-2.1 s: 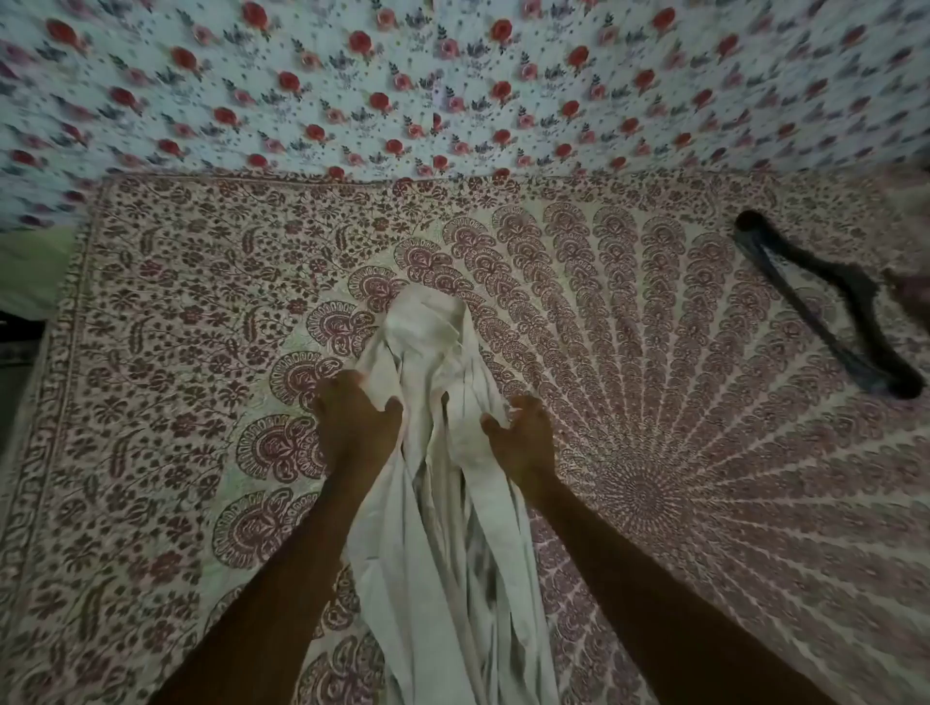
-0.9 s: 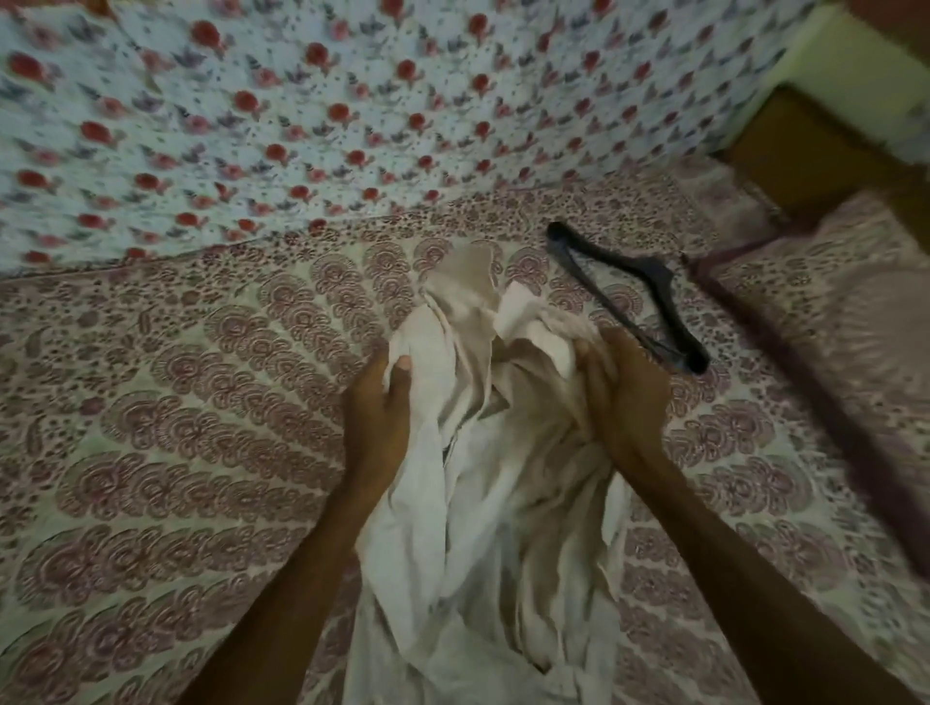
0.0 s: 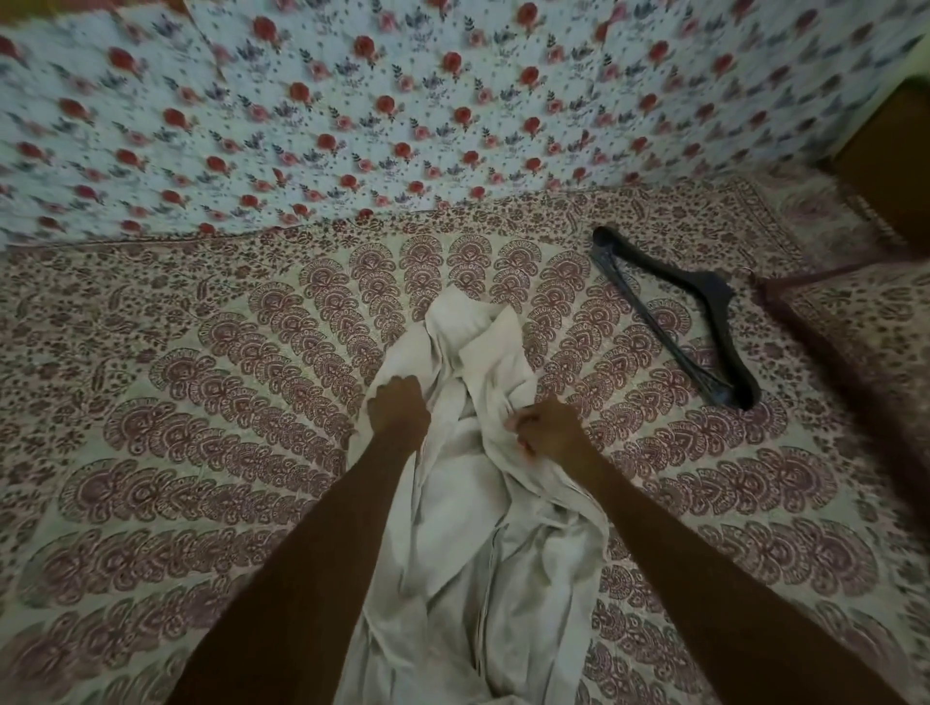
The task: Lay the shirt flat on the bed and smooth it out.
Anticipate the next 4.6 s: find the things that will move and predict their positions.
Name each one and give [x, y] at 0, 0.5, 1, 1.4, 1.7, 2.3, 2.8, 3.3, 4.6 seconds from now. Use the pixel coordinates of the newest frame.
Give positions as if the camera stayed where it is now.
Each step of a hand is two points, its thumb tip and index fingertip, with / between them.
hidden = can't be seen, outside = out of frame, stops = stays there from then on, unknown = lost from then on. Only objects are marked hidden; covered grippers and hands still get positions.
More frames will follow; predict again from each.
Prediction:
cream long-sleeved button shirt: [477, 538] [467, 528] [414, 578] hidden hidden hidden hidden hidden [444, 608]
left hand: [416, 397]/[409, 385] [424, 360]/[395, 369] [209, 186]/[223, 208] unknown
right hand: [522, 424]/[512, 430] [509, 388]/[513, 399] [539, 108]/[573, 199] unknown

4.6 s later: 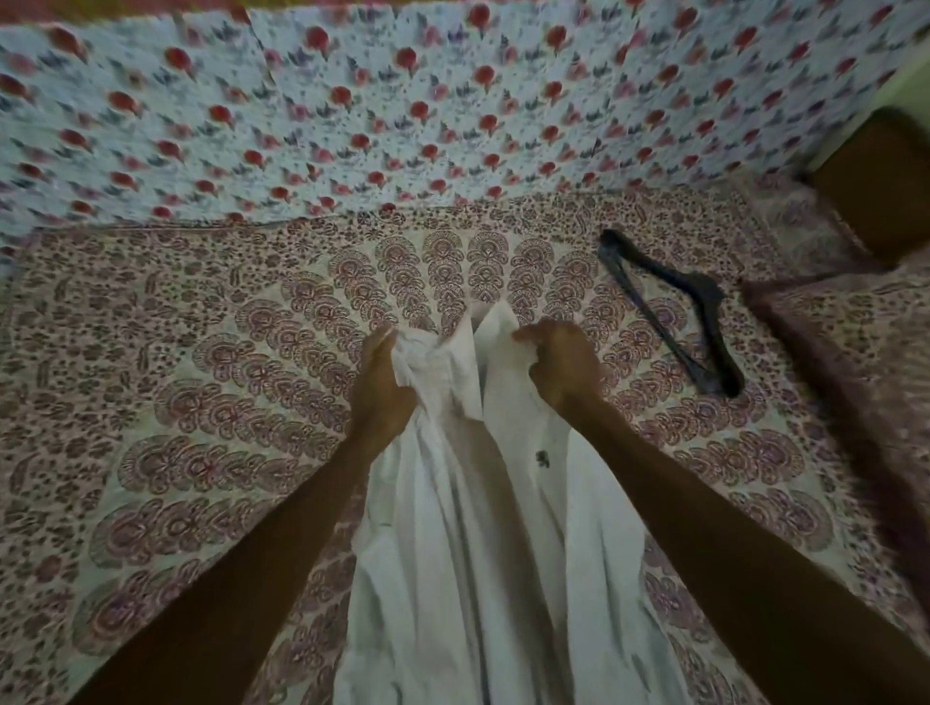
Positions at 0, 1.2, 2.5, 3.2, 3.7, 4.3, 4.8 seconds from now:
cream long-sleeved button shirt: [494, 552] [480, 598] [461, 585] [441, 566] [443, 506] [439, 496] [442, 498]
left hand: [406, 392]/[398, 332] [370, 549]/[369, 560] [342, 626]/[335, 625] [342, 450]/[323, 424] [308, 386]/[312, 388] [316, 373]/[319, 372] [321, 364]/[324, 367]
right hand: [547, 365]/[516, 332] [399, 634]/[408, 628] [385, 660]/[395, 663] [408, 453]/[398, 448] [389, 377]/[376, 370] [392, 349]/[385, 343] [387, 364]/[378, 361]

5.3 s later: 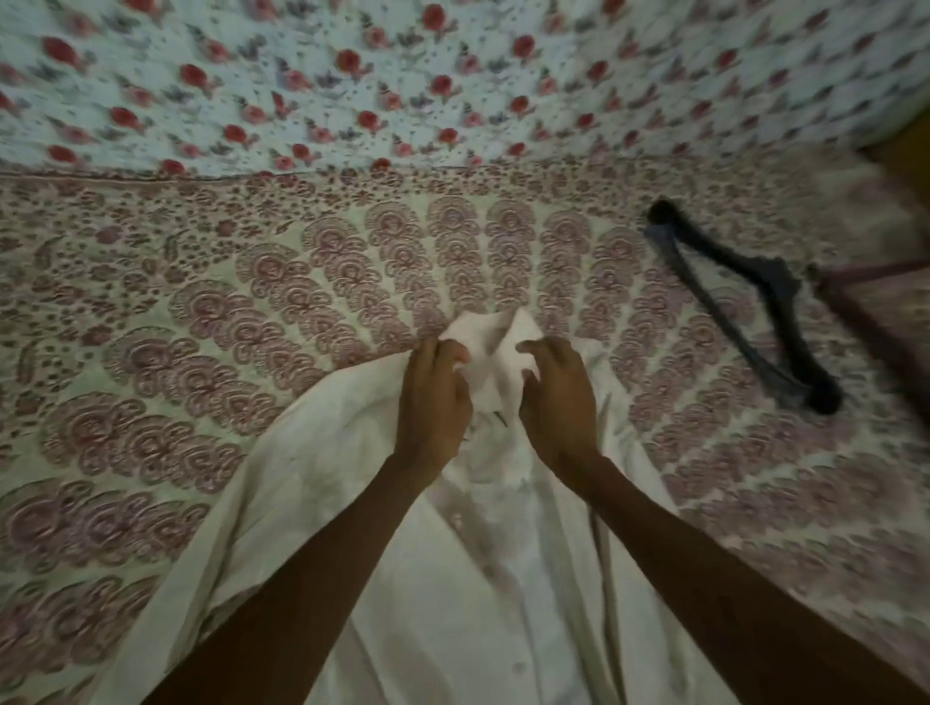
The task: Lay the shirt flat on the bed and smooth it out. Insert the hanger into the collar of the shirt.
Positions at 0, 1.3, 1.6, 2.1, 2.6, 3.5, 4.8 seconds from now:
cream long-sleeved button shirt: [494, 581] [552, 565] [567, 561] [568, 605] [563, 580] [570, 516] [533, 618]
black plastic clothes hanger: [747, 302] [747, 302] [747, 302] [747, 302] [747, 302] [735, 300] [565, 380]
left hand: [450, 375]/[466, 361] [548, 355]/[554, 340] [562, 340]/[562, 318] [660, 439]/[650, 405] [593, 414]/[594, 388] [638, 442]/[640, 368] [457, 412]/[429, 404]
right hand: [534, 375]/[522, 349] [711, 369]/[705, 369] [727, 376]/[728, 364] [805, 492]/[821, 471] [643, 449]/[647, 412] [772, 344]/[798, 328] [627, 449]/[628, 459]

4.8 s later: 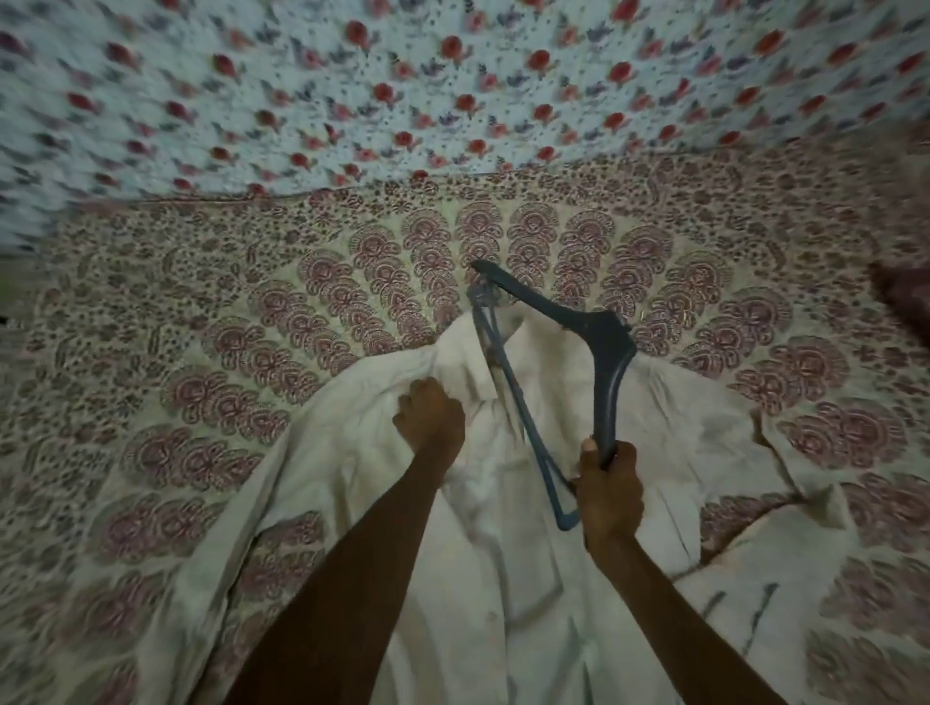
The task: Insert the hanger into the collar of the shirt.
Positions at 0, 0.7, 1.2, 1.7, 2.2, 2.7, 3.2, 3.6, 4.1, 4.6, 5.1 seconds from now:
cream long-sleeved button shirt: [501, 581] [493, 610] [495, 592] [496, 586] [459, 601] [459, 565] [465, 545] [486, 551] [485, 552] [490, 549] [500, 552]
black plastic clothes hanger: [559, 375] [537, 377] [537, 384] [578, 369] [502, 415] [457, 379] [467, 360] [466, 355] [460, 347] [466, 352] [480, 357]
left hand: [451, 398]/[429, 389] [420, 397]/[434, 388] [480, 397]/[465, 398] [408, 384]/[411, 377] [404, 330]/[403, 339] [391, 352]/[394, 358] [424, 376]/[431, 338] [498, 412]/[507, 395] [485, 383]/[489, 372] [487, 409]/[493, 391] [517, 417]/[531, 399]
right hand: [591, 440]/[597, 450] [561, 425]/[581, 393] [525, 409]/[523, 371] [570, 336]/[586, 330] [495, 358]/[518, 369] [445, 341]/[464, 340] [489, 305]/[491, 311] [613, 416]/[613, 389] [504, 392]/[531, 382] [648, 355]/[649, 360] [564, 330]/[569, 337]

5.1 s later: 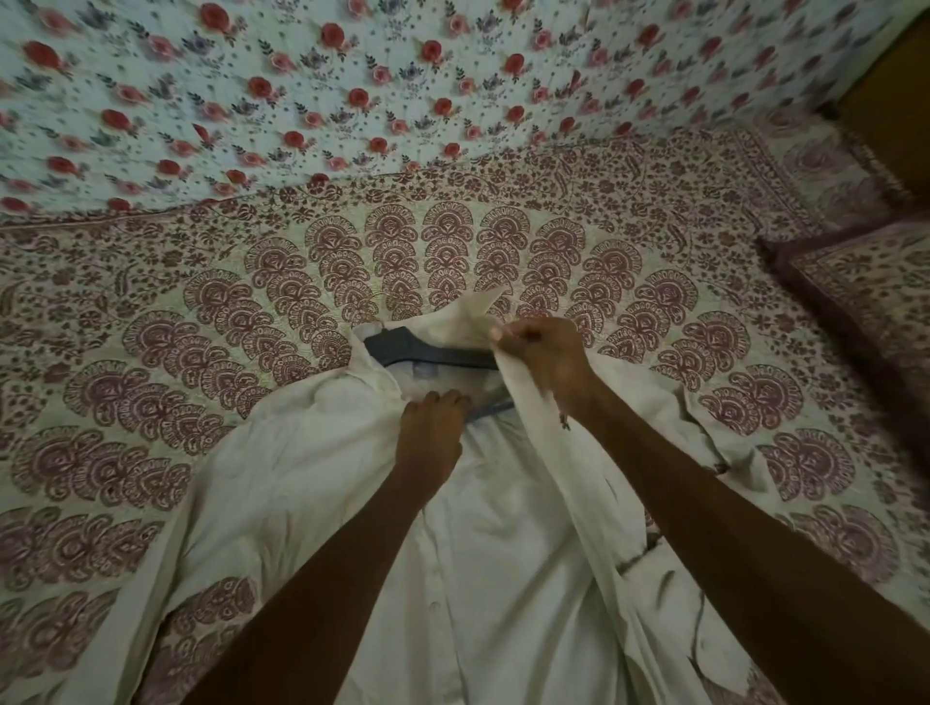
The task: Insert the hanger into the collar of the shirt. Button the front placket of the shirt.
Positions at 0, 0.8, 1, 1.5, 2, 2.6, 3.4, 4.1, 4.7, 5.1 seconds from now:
cream long-sleeved button shirt: [450, 589] [441, 582] [437, 582] [430, 582] [442, 595] [450, 626] [498, 633] [511, 654] [518, 640] [490, 677]
black plastic clothes hanger: [407, 371] [421, 343] stops
left hand: [454, 430]/[467, 408] [361, 374]/[306, 347] [364, 383]/[342, 362] [353, 399]/[360, 397] [418, 505]/[424, 508] [498, 487]/[509, 475] [663, 514]/[640, 461] [634, 506]/[629, 489] [633, 513]/[635, 512] [578, 553]/[592, 528]
right hand: [491, 334]/[496, 341] [449, 450]/[437, 429] [446, 385]/[448, 378] [477, 389]/[496, 351] [457, 447]/[458, 454] [610, 486]/[616, 471] [918, 587]/[907, 577] [914, 613]/[923, 620] [900, 576]/[909, 555] [702, 601]/[684, 605]

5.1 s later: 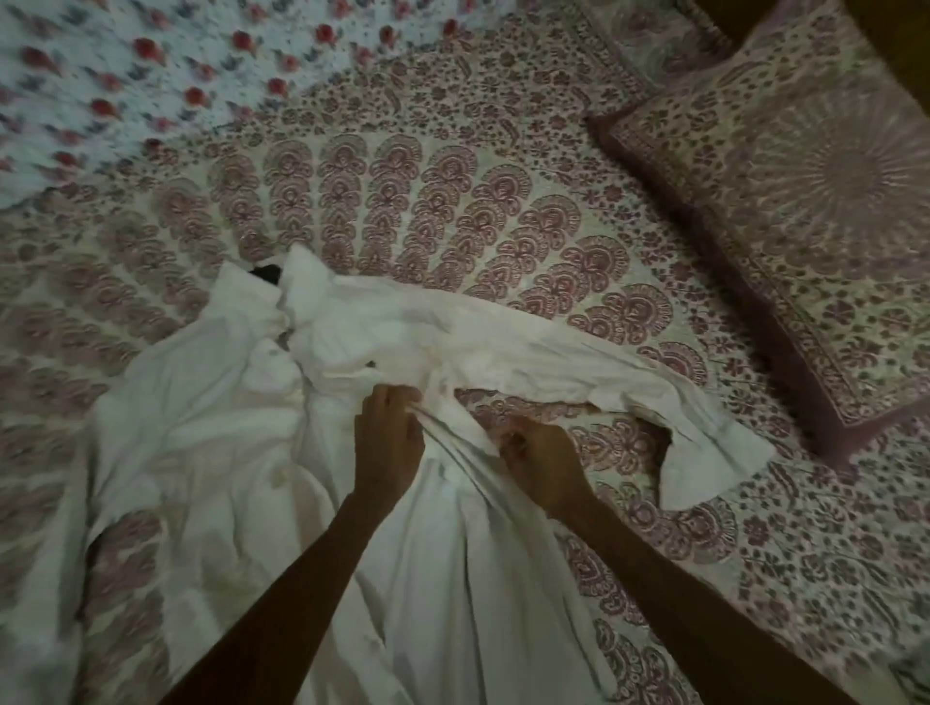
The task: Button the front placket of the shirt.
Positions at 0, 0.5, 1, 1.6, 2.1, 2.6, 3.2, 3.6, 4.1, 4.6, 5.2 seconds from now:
cream long-sleeved button shirt: [341, 531] [352, 532] [330, 526] [331, 558] [324, 580] [334, 579] [354, 563] [352, 582] [363, 570] [354, 571] [346, 569]
left hand: [410, 425]/[418, 402] [306, 514]/[282, 485] [363, 604]/[352, 609] outside outside outside/[432, 695] outside/[489, 703] outside/[425, 698] outside outside outside
right hand: [505, 437]/[498, 445] [476, 488]/[475, 469] [447, 599]/[469, 568] outside/[501, 667] outside [550, 685]/[555, 691] [626, 689]/[605, 696] [581, 674]/[590, 683] outside/[658, 702] outside outside

